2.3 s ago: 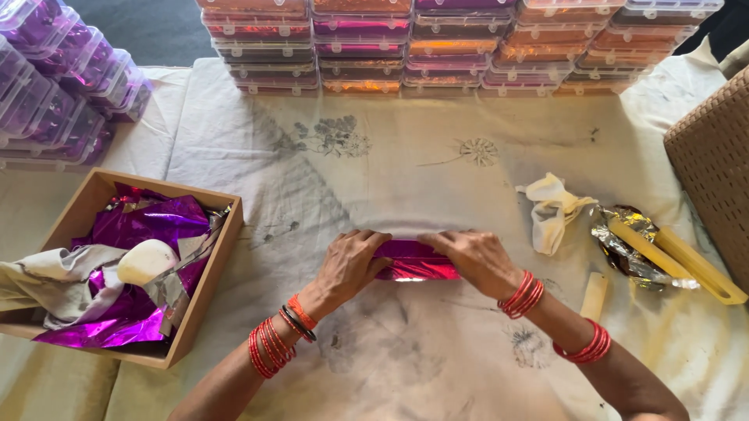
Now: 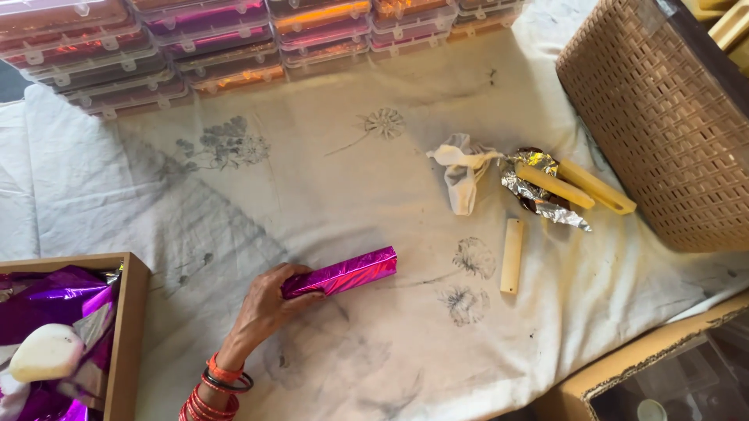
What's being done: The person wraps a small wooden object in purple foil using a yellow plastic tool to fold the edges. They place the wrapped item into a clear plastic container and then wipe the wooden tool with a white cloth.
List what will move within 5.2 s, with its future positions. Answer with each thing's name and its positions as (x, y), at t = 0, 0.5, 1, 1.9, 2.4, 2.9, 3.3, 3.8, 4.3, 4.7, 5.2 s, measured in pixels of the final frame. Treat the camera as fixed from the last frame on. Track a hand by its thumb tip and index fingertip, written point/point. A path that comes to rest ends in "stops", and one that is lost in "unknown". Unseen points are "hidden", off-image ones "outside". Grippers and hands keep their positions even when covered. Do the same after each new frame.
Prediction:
purple foil-wrapped block: (341, 274) (343, 276) (334, 279) (253, 272) (338, 224) (334, 245) (342, 229) (360, 245) stops
clear hinged plastic container: hidden hidden hidden (335, 254) (339, 245) (339, 245) (347, 250) (350, 257) (344, 259) (347, 260) (351, 259)
left hand: (320, 295)/(309, 270) (323, 298)/(312, 272) (318, 300)/(296, 259) (218, 297)/(189, 265) (308, 227)/(292, 199) (313, 234)/(302, 205) (308, 220)/(298, 194) (338, 241)/(323, 219) (327, 246)/(315, 223) (334, 249)/(321, 223) (321, 242)/(329, 221)

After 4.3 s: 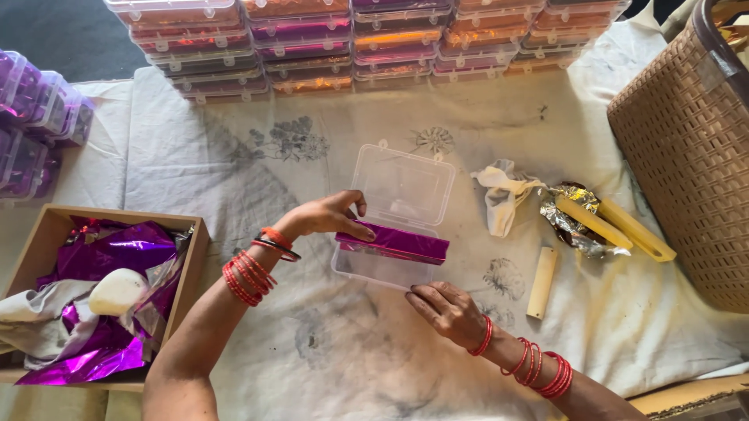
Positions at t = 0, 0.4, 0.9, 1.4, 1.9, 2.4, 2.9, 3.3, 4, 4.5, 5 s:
purple foil-wrapped block: (392, 243) (396, 244) (395, 242) (398, 242) (400, 237) (390, 234) (396, 236) (390, 230) (390, 232) (352, 94) (352, 94)
clear hinged plastic container: (386, 253) (389, 253) (393, 253) (393, 253) (394, 252) (388, 248) (395, 250) (390, 244) (389, 247) (389, 250) (370, 221)
left hand: (371, 239)/(362, 216) (376, 243)/(366, 217) (363, 236)/(374, 217) (367, 238)/(370, 229) (371, 241)/(377, 218) (416, 257)/(436, 234) (396, 247)/(415, 222) (361, 243)/(362, 226) (353, 243)/(349, 227) (364, 266)/(338, 218) (353, 260)/(317, 216)
right hand: (427, 303)/(412, 290) (427, 302)/(412, 288) (427, 303)/(412, 289) (427, 303)/(412, 288) (428, 303)/(413, 288) (427, 304)/(414, 289) (427, 305)/(414, 290) (432, 294)/(416, 281) (414, 294)/(426, 232) (440, 204)/(457, 170) (431, 203)/(423, 190)

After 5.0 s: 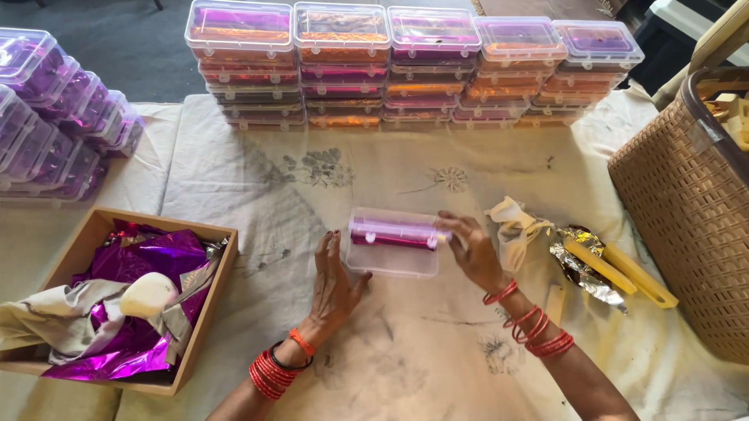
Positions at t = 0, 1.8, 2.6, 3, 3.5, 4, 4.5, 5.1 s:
clear hinged plastic container: (394, 244) (369, 147) stops
slotted yellow wooden block: hidden hidden hidden hidden hidden outside (663, 247) (412, 258)
right hand: (448, 234)/(442, 222) (548, 147)/(541, 123) outside outside outside outside unknown

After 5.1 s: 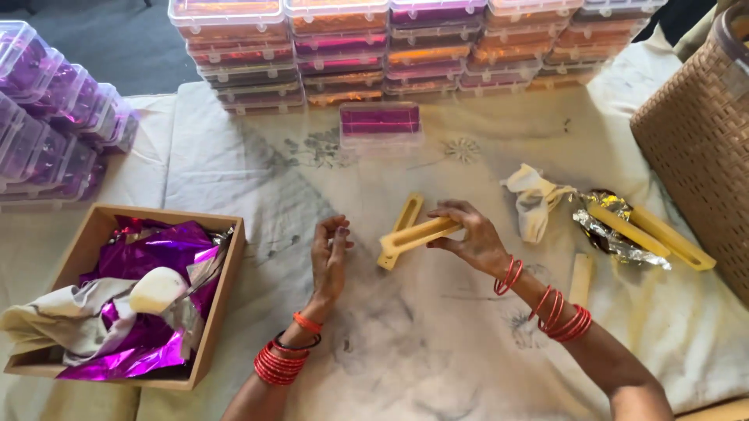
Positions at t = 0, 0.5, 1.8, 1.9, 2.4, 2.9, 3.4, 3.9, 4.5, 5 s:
slotted yellow wooden block: (421, 234) (402, 232) (389, 276) (397, 268) (388, 252) (388, 290) (386, 282) (391, 261) (403, 293) (390, 275)
small white cloth: (535, 200) (495, 176) (383, 266) (386, 256) (369, 301) (385, 290) (393, 270) (402, 237) (391, 269) (395, 240)
left hand: (340, 228)/(341, 219) (328, 247)/(327, 235) (391, 240)/(394, 232) (384, 244)/(390, 234) (376, 245)/(385, 222) (364, 242)/(402, 231) (380, 256)/(400, 251) (378, 246)/(396, 237) (374, 232)/(388, 222) (380, 254)/(393, 241)
right hand: (429, 247)/(429, 215) (459, 197)/(473, 165) (401, 301)/(383, 288) (406, 286)/(391, 268) (393, 305)/(370, 299) (394, 303)/(383, 295) (396, 313)/(382, 309) (402, 273)/(386, 262) (405, 293)/(390, 287) (407, 258)/(396, 253)

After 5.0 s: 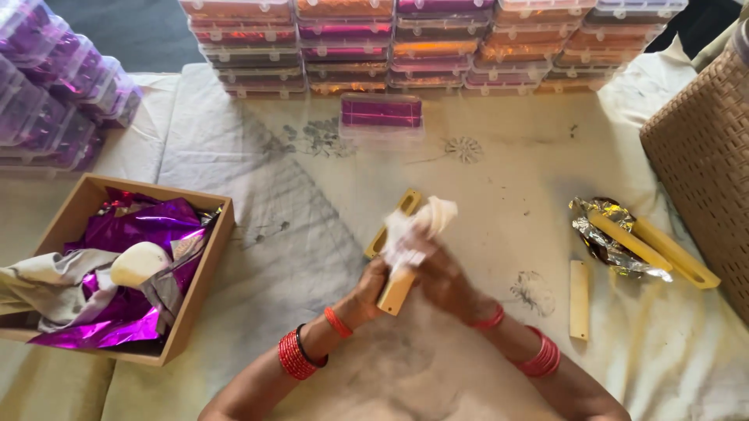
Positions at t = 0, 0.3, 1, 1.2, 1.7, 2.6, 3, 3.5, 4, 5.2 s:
slotted yellow wooden block: (405, 271) (410, 264) (410, 263) (414, 277) (412, 281) (413, 260) (407, 256) (412, 254) (396, 248) (413, 266)
small white cloth: (415, 234) (386, 268) (397, 281) (417, 241) (420, 246) (379, 302) (373, 298) (374, 290) (358, 290) (441, 111)
left hand: (398, 248)/(414, 238) (392, 248)/(413, 243) (365, 237)/(418, 241) (362, 235)/(419, 244) (371, 239)/(423, 251) (391, 248)/(422, 247) (381, 247)/(421, 236) (384, 240)/(424, 236) (381, 250)/(417, 247) (391, 237)/(432, 242)
right hand: (425, 255)/(414, 247) (402, 281)/(387, 269) (405, 305)/(395, 293) (431, 265)/(422, 253) (423, 283)/(415, 269) (406, 314)/(389, 304) (399, 323)/(385, 314) (411, 306)/(394, 287) (392, 294)/(385, 270) (468, 130)/(455, 116)

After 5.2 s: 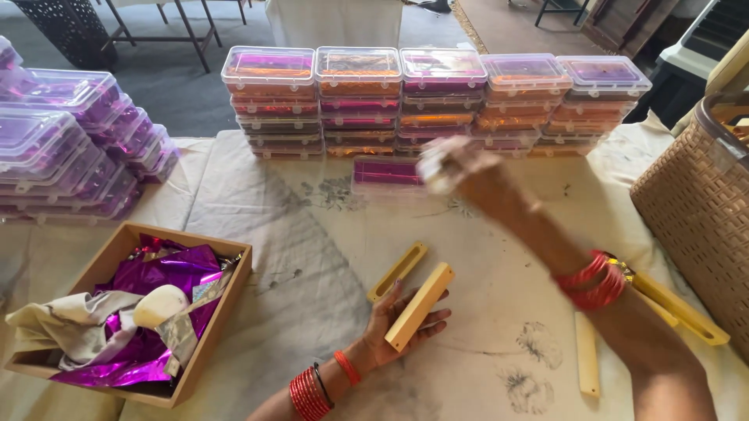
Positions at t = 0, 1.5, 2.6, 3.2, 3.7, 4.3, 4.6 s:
slotted yellow wooden block: (419, 306) (378, 267) (397, 287) (404, 283) (398, 283) (407, 307) (398, 292)
small white cloth: (442, 164) (375, 311) (377, 308) (390, 313) (385, 307) (412, 269) (441, 279)
left hand: (398, 277)/(437, 283) (350, 261)/(387, 255) (392, 294)/(411, 289) (386, 282)/(417, 277) (386, 285)/(412, 286) (398, 293)/(417, 285) (392, 286)/(415, 274)
right hand: (467, 181)/(456, 168) (410, 329)/(395, 314) (397, 350)/(384, 339) (405, 337)/(385, 329) (407, 332)/(391, 318) (422, 302)/(417, 279) (456, 274)/(447, 254)

